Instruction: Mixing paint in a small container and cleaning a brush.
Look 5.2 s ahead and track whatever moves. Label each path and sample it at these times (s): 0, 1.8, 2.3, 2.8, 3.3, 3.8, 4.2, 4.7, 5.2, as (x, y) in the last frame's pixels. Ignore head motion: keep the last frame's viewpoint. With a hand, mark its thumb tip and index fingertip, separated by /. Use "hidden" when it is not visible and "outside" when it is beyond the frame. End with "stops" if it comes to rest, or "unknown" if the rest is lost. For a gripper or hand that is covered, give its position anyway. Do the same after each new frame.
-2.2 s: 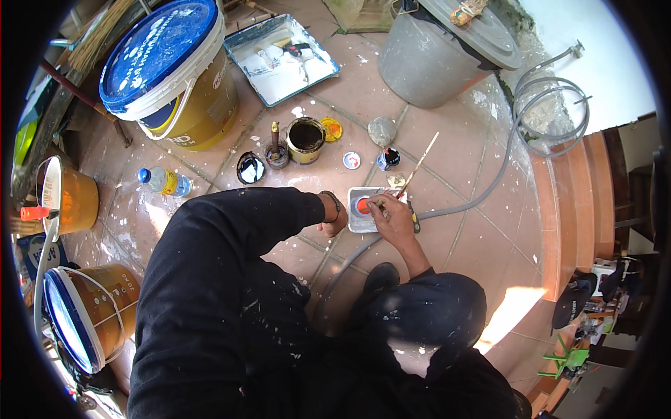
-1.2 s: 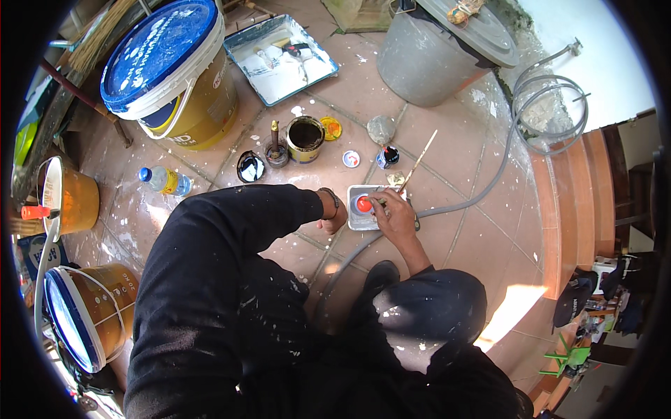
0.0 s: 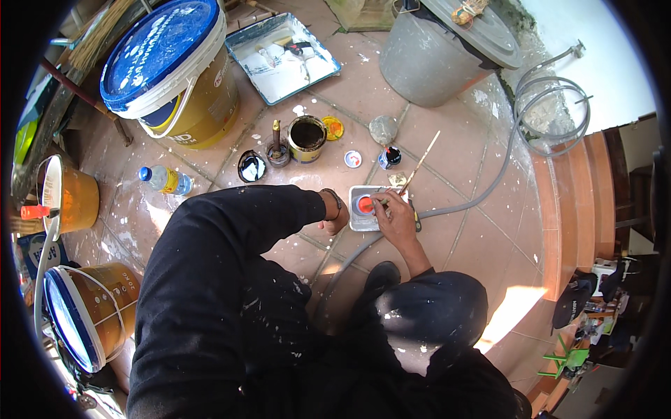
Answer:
thin green-handled paintbrush: (381, 204) (379, 205) (381, 206) (380, 203) (381, 196) (375, 178) stops
long wooden paintbrush: (418, 166) (418, 166) (418, 166) (418, 166) (418, 166) (418, 166) (418, 166) (416, 167) (482, 180)
right hand: (376, 202)/(376, 199) (373, 204)/(373, 201) (375, 204)/(375, 200) (376, 201)/(376, 197) (380, 198)/(384, 186) (420, 194)/(441, 179) (423, 218)/(433, 211) (410, 167)/(413, 170) (477, 184)/(473, 183)

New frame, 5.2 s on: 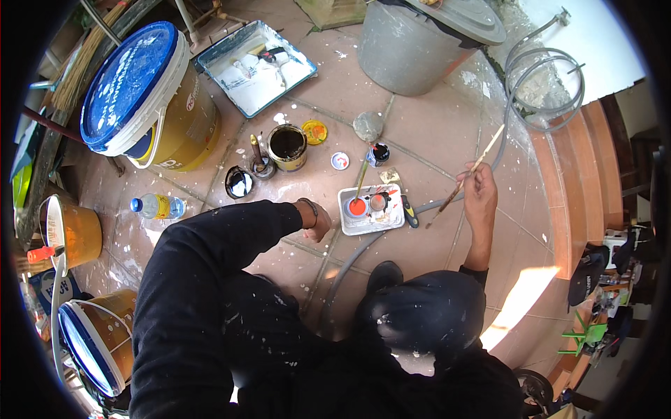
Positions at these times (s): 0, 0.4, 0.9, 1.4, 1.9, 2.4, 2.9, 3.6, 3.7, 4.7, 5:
long wooden paintbrush: (469, 174) (416, 198) (405, 209) (406, 211) (406, 210) (403, 210) (404, 209) (403, 209) (404, 209) (451, 189) (445, 199)
left hand: (313, 237)/(307, 235) (313, 239)/(305, 236) (312, 238)/(304, 235) (305, 243)/(299, 238) (298, 247)/(296, 244) (308, 250)/(297, 245) (305, 250)/(295, 238) (306, 250)/(297, 236) (307, 250)/(297, 236) (327, 261)/(314, 259) (401, 212)/(397, 240)
right hand: (470, 173)/(466, 172) (412, 208)/(419, 208) (400, 215)/(403, 217) (398, 214)/(400, 215) (396, 214)/(399, 217) (396, 215)/(398, 217) (397, 214)/(398, 218) (396, 214)/(398, 217) (397, 215)/(398, 216) (450, 196)/(448, 193) (435, 196)/(431, 177)

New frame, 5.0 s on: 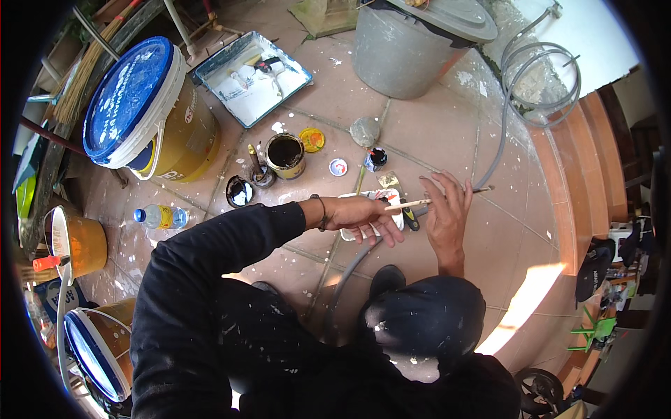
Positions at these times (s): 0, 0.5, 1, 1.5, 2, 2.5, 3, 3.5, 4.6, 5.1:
long wooden paintbrush: (435, 200) (418, 167) (412, 150) (410, 146) (416, 140) (378, 97) (325, 78) (334, 96) (377, 102) (360, 94)
black and yellow utility knife: (410, 218) (410, 218) (410, 218) (410, 218) (410, 218) (410, 218) (408, 217) (408, 216) (441, 206) (390, 143)
left hand: (399, 216)/(396, 243) (394, 216)/(400, 220) (392, 207)/(397, 210) (389, 201)/(391, 208) (398, 195)/(403, 199) (427, 192)/(401, 181) (352, 127)/(349, 140) (346, 134)/(358, 146) (347, 148)/(349, 161) (339, 141)/(345, 158)
right hand: (433, 198)/(427, 179) (429, 204)/(450, 167) (486, 198)/(466, 167) (485, 274)/(434, 241) (504, 249)/(522, 219) (484, 156)/(452, 123) (421, 159)/(408, 138) (419, 206)/(424, 192) (440, 209)/(434, 210) (388, 182)/(380, 159)

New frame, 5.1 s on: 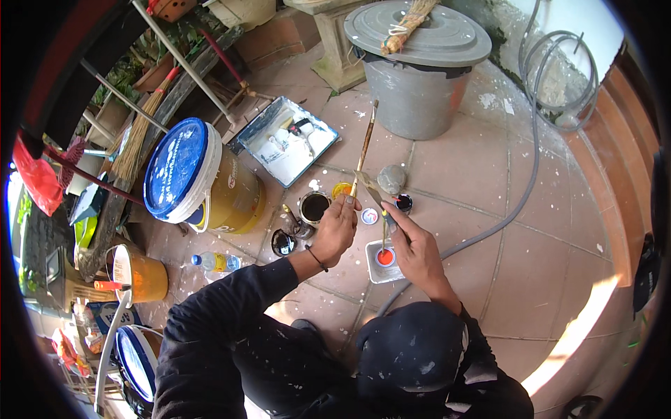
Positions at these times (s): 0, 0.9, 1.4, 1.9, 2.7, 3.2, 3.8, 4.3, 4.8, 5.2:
long wooden paintbrush: (364, 152) (339, 135) (350, 111) (326, 115) (336, 112) (349, 122) (355, 122) (347, 125) (359, 128) (356, 130)
black and yellow utility knife: (379, 198) (366, 167) (363, 138) (342, 148) (351, 135) (355, 120) (361, 122) (352, 150) (360, 137) (366, 137)
left hand: (351, 197)/(360, 211) (342, 171)/(351, 180) (351, 153)/(365, 166) (333, 156)/(347, 167) (333, 156)/(343, 167) (346, 165)/(353, 174) (346, 167)/(353, 172) (342, 166)/(348, 171) (351, 173)/(351, 175) (351, 175)/(346, 177)
right hand: (396, 229)/(388, 209) (380, 174)/(369, 159) (382, 142)/(374, 126) (363, 153)/(354, 143) (373, 141)/(362, 121) (373, 149)/(368, 129) (382, 140)/(377, 120) (374, 162)/(370, 148) (382, 150)/(377, 131) (387, 150)/(382, 135)

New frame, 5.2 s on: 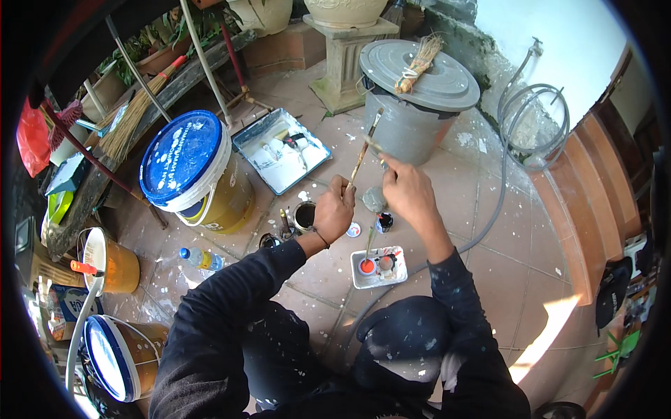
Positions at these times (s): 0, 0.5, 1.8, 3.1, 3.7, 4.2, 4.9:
long wooden paintbrush: (363, 152) (364, 149) (359, 148) (361, 149) (350, 146) (362, 153) (369, 155)
black and yellow utility knife: (383, 159) (384, 161) (384, 170) (386, 171) (380, 182) (382, 176) (392, 162)
left hand: (353, 189)/(348, 191) (352, 188)/(348, 191) (348, 186)/(350, 196) (351, 184)/(354, 199) (351, 183)/(354, 200) (351, 189)/(346, 201) (356, 192)/(351, 206)

